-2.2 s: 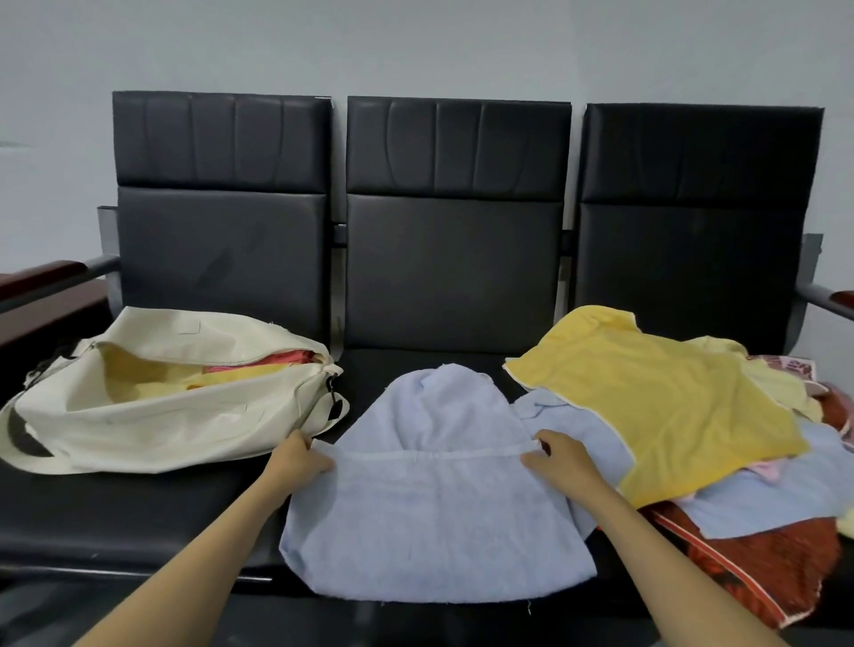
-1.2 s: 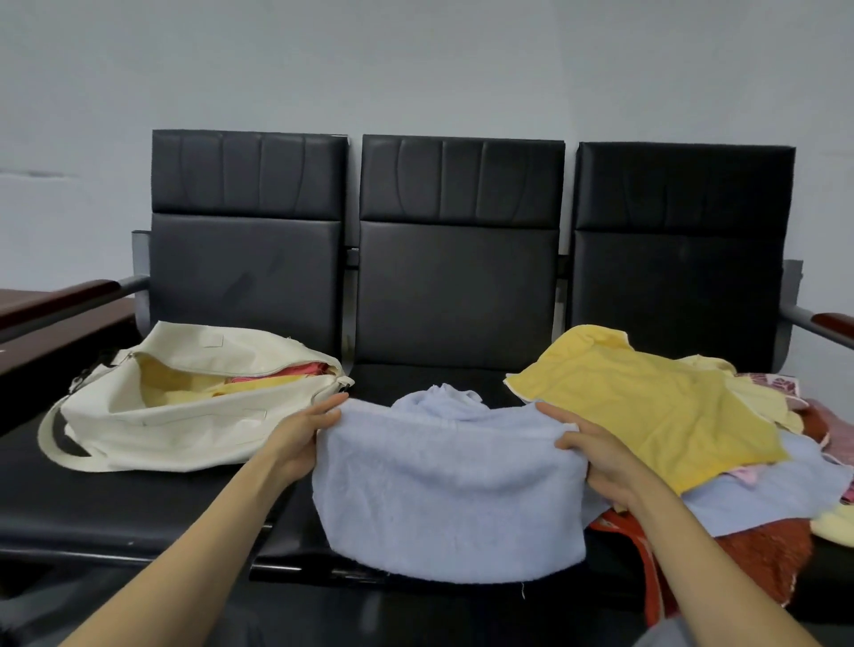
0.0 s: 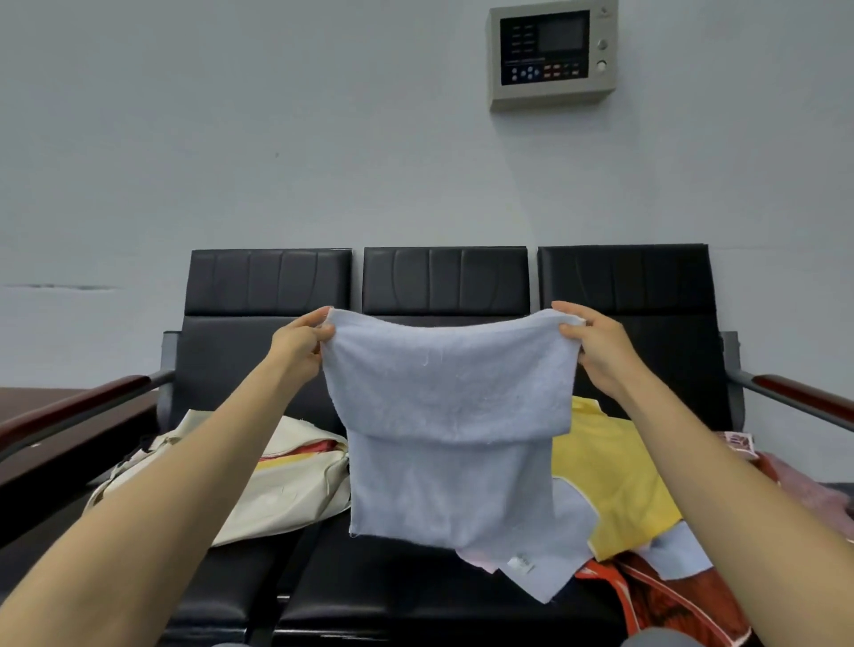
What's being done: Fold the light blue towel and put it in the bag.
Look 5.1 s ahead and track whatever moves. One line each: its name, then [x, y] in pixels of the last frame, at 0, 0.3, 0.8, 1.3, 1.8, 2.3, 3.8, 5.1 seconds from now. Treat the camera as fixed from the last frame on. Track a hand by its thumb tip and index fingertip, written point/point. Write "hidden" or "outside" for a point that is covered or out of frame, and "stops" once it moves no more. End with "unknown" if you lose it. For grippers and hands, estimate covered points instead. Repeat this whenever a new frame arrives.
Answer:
light blue towel: [451, 427] [444, 404] [448, 469] [434, 413] [439, 433] [436, 495] [430, 542] [452, 547]
left hand: [334, 328]/[333, 312] [324, 306]/[322, 294] [335, 342]/[342, 334] [329, 326]/[335, 315] [326, 323]/[324, 324] [343, 377]/[337, 371] [368, 532]/[348, 511] [442, 494]/[448, 486]
right hand: [559, 327]/[552, 305] [566, 302]/[560, 290] [559, 332]/[553, 324] [536, 323]/[531, 304] [551, 310]/[544, 310] [533, 371]/[524, 371] [445, 543]/[440, 519] [474, 505]/[483, 510]

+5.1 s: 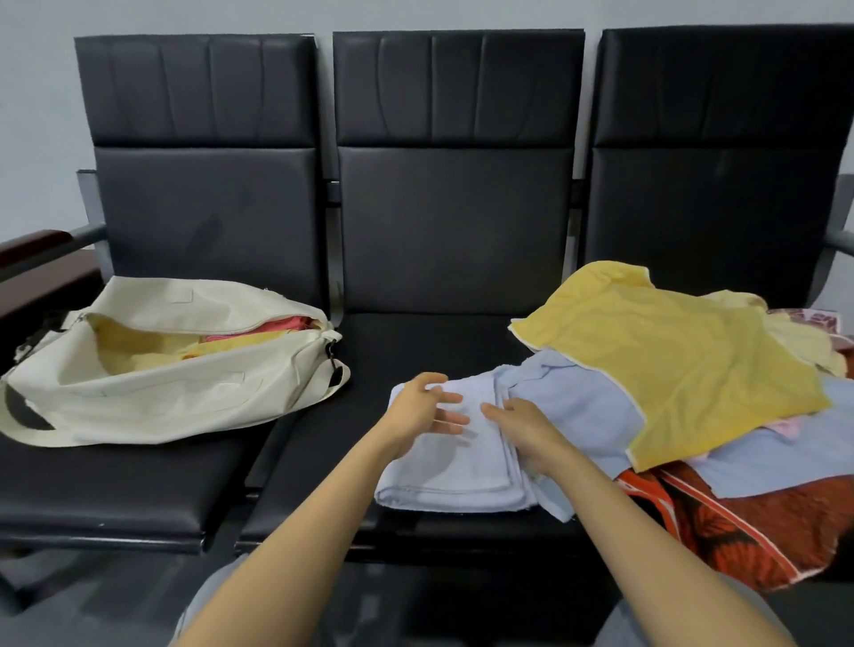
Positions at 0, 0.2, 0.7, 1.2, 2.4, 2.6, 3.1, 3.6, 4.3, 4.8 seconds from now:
light blue towel: [454, 451] [451, 446] [456, 445] [425, 396] [198, 303] [205, 330] [197, 317] [216, 360] [209, 367] [185, 369]
left hand: [443, 393]/[451, 380] [410, 404]/[414, 394] [423, 440]/[403, 439] [388, 408]/[392, 350] [161, 308]/[146, 303] [162, 343]/[143, 334] [153, 330]/[136, 320] [178, 381]/[158, 372] [201, 378]/[186, 373] [129, 377]/[109, 407]
right hand: [484, 403]/[495, 405] [485, 416]/[490, 403] [479, 428]/[503, 427] [459, 401]/[457, 356] [238, 295]/[243, 285] [245, 322]/[255, 311] [237, 322]/[250, 315] [251, 352]/[246, 343] [202, 373]/[231, 391] [199, 380]/[213, 378]

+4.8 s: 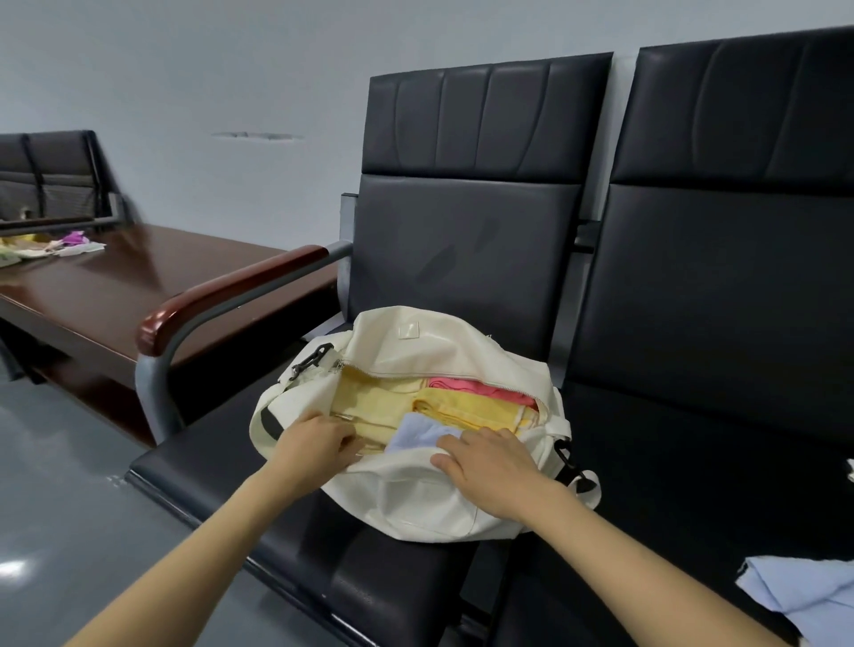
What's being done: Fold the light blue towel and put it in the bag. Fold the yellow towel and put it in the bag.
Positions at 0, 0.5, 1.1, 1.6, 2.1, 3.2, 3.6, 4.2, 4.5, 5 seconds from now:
yellow towel with white trim: outside outside outside outside outside [678, 494] [704, 510] [723, 443] [784, 377] [760, 499]
left hand: [369, 428]/[343, 450] [490, 472]/[499, 462] outside outside outside outside [667, 602]/[653, 588] [677, 506]/[663, 536] [675, 350]/[650, 401] [663, 399]/[638, 406]
right hand: [436, 453]/[441, 446] [599, 517]/[576, 479] outside outside outside outside outside unknown

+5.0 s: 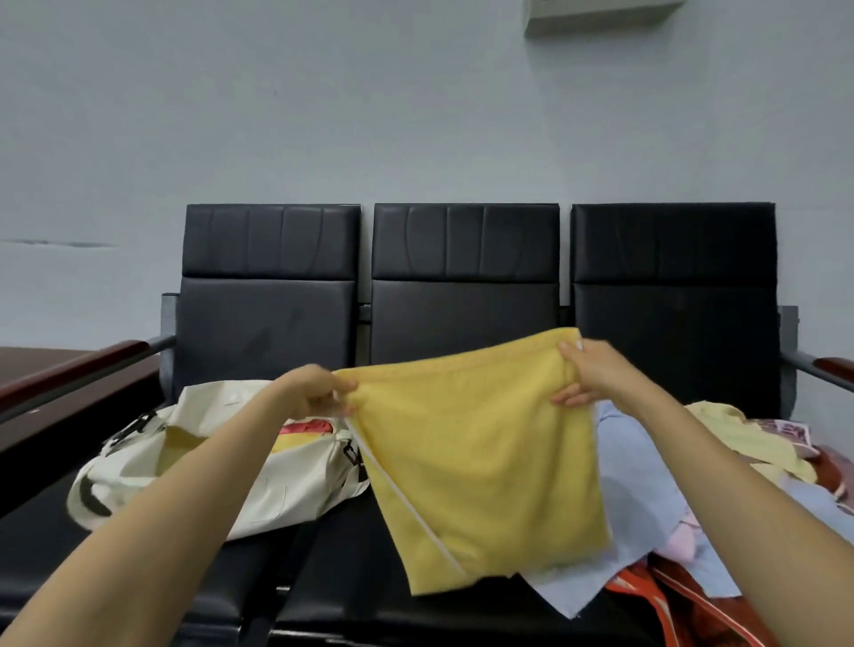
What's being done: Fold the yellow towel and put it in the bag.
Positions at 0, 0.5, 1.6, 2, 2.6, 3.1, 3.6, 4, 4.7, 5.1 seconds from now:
yellow towel with white trim: [480, 460] [477, 306] [466, 538] [467, 535] [479, 538] [476, 389] [470, 398] [466, 367] [464, 387] [467, 496]
left hand: [356, 388]/[346, 394] [355, 253]/[361, 247] [374, 499]/[369, 506] [393, 517]/[376, 503] [405, 492]/[402, 498] [373, 337]/[368, 325] [342, 252]/[337, 230] [332, 249]/[332, 232] [303, 260]/[311, 244] [354, 374]/[355, 362]
right hand: [559, 343]/[556, 351] [559, 246]/[542, 244] [560, 514]/[586, 517] [545, 512]/[550, 504] [575, 534]/[552, 521] [590, 351]/[571, 326] [615, 244]/[599, 225] [610, 253]/[599, 229] [635, 252]/[633, 243] [564, 366]/[558, 356]

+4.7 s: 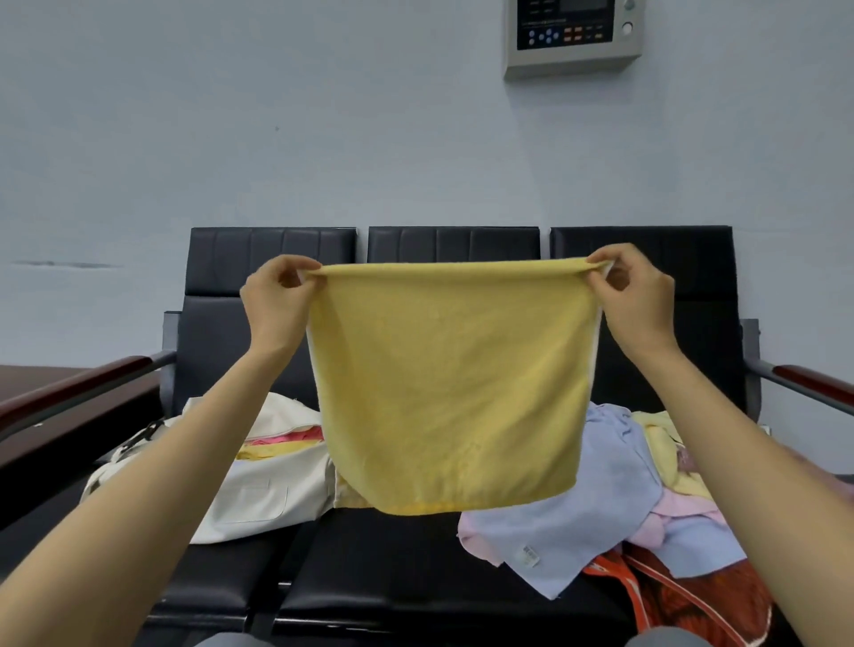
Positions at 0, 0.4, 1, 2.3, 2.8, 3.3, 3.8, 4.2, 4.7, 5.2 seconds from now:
yellow towel with white trim: [451, 384] [456, 489] [455, 542] [456, 370] [458, 501] [458, 556] [459, 567] [459, 571] [409, 553] [465, 572]
left hand: [313, 277]/[320, 263] [353, 380]/[353, 369] [347, 475]/[367, 454] [322, 272]/[313, 260] [351, 381]/[346, 365] [338, 523]/[345, 502] [358, 554]/[347, 563] [377, 562]/[351, 559] [347, 483]/[345, 480] [479, 507]/[475, 494]
right hand: [589, 268]/[587, 261] [541, 371]/[536, 362] [548, 453]/[536, 443] [607, 264]/[610, 250] [559, 372]/[557, 360] [573, 501]/[560, 487] [612, 586]/[589, 587] [497, 561]/[486, 544] [431, 565]/[420, 535] [493, 496]/[484, 520]

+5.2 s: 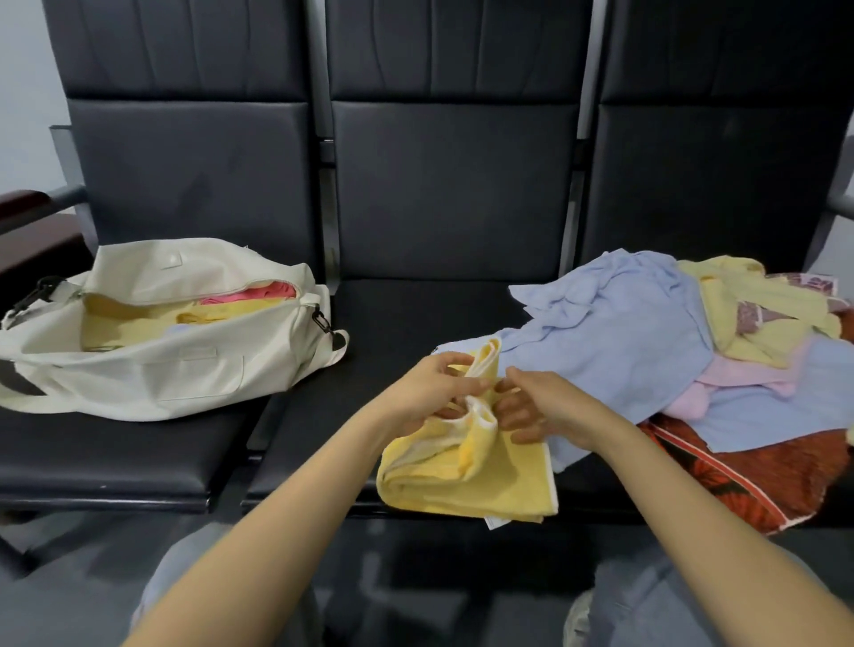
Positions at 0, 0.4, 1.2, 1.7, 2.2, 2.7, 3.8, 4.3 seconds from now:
yellow towel with white trim: [467, 454] [471, 445] [474, 443] [476, 442] [444, 367] [452, 364] [415, 339] [243, 284]
left hand: [489, 385]/[482, 366] [478, 408]/[470, 403] [449, 443]/[459, 436] [452, 429]/[437, 426] [422, 352]/[436, 334] [409, 361]/[418, 319] [369, 326]/[362, 309] [202, 301]/[198, 291]
right hand: [505, 368]/[491, 395] [504, 399]/[505, 406] [497, 417]/[515, 391] [511, 441]/[531, 394] [482, 355]/[464, 353] [508, 332]/[492, 323] [459, 327]/[460, 307] [285, 278]/[291, 258]

